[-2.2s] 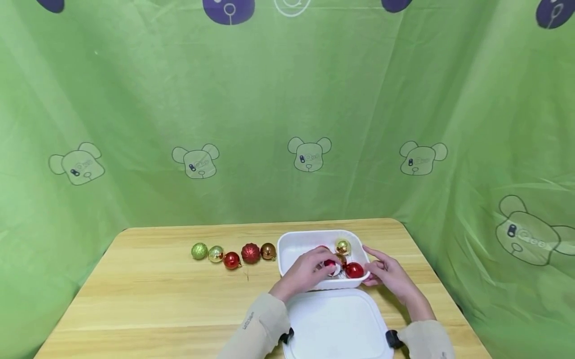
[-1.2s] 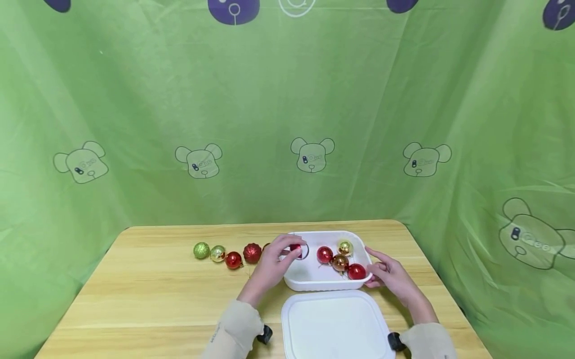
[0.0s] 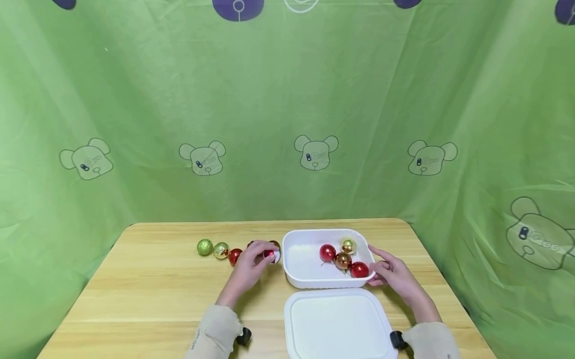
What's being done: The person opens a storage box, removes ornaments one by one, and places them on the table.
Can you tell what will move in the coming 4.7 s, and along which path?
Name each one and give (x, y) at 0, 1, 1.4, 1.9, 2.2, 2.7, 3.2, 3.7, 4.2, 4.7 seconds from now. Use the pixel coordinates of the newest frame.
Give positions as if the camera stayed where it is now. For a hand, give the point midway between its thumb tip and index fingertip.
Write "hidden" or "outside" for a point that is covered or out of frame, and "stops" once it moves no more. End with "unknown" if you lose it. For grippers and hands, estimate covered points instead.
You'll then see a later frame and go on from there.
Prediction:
left hand: (291, 252) (293, 262) (294, 262) (294, 263) (293, 263) (289, 263) (285, 256) (300, 251) (329, 253) (342, 253)

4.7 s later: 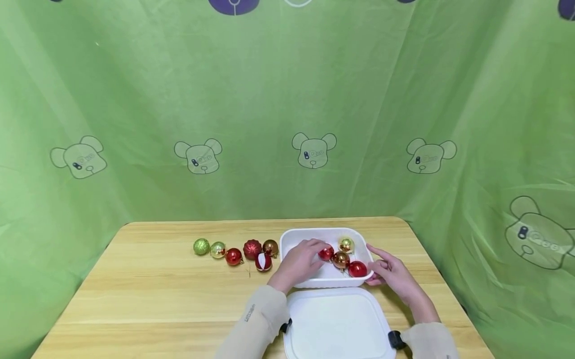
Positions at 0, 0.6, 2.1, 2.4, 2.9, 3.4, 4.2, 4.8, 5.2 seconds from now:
shiny red bauble: (325, 252) (325, 257) (321, 260) (321, 257) (321, 252) (316, 249) (282, 245) (257, 246) (247, 251)
left hand: (340, 252) (341, 257) (341, 257) (341, 253) (340, 250) (334, 248) (300, 244) (276, 244) (266, 248)

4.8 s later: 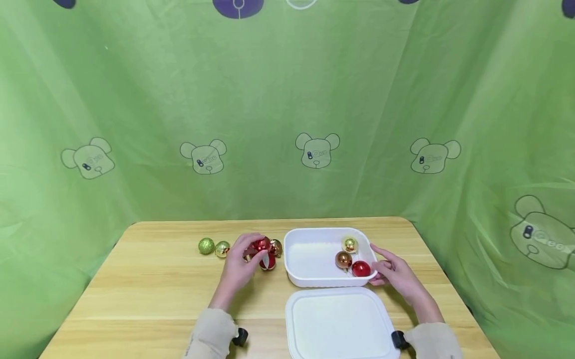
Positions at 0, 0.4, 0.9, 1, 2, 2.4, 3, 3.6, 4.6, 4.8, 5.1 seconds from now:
shiny red bauble: (261, 245) (252, 250) (249, 255) (248, 256) (251, 261) stops
left hand: (280, 244) (270, 248) (268, 254) (268, 254) (270, 259) (272, 261) (272, 262) (279, 254) (351, 261) (362, 260) (365, 259)

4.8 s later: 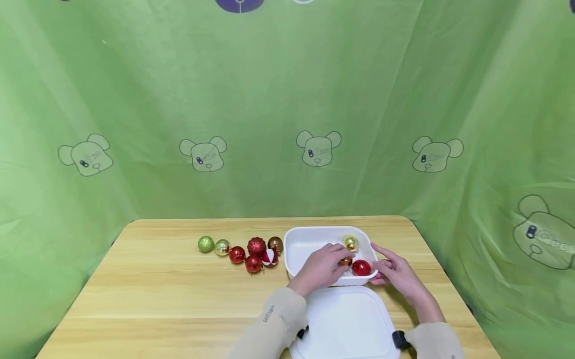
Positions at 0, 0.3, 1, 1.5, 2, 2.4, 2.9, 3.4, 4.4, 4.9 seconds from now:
shiny bronze bauble: (344, 260) (345, 262) (342, 266) (342, 265) (343, 254) (336, 251) (311, 248) (280, 244) (248, 245) (240, 251)
left hand: (363, 259) (366, 258) (361, 265) (364, 262) (363, 252) (355, 248) (330, 246) (300, 241) (267, 242) (259, 248)

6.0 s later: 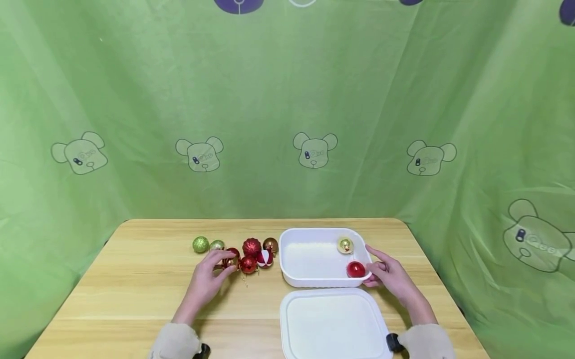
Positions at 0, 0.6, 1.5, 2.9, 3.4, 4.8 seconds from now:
left hand: (250, 259) (250, 262) (249, 262) (285, 250) (327, 252) (378, 267)

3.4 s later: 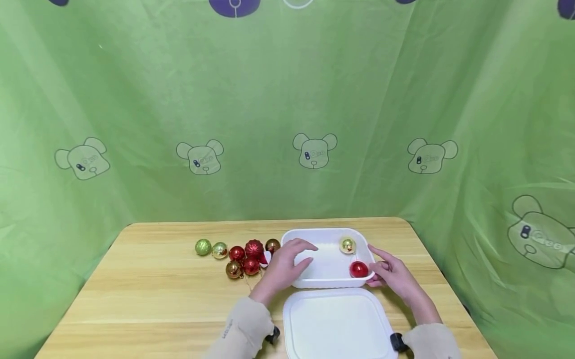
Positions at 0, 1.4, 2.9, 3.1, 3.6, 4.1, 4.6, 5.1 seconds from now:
glossy red bauble with white patch: (358, 269) (358, 270) (354, 267) (352, 265) (350, 261) (341, 260) (327, 256) (315, 254)
left hand: (329, 252) (381, 267) (375, 267) (375, 263) (373, 257) (364, 256) (349, 251) (337, 249)

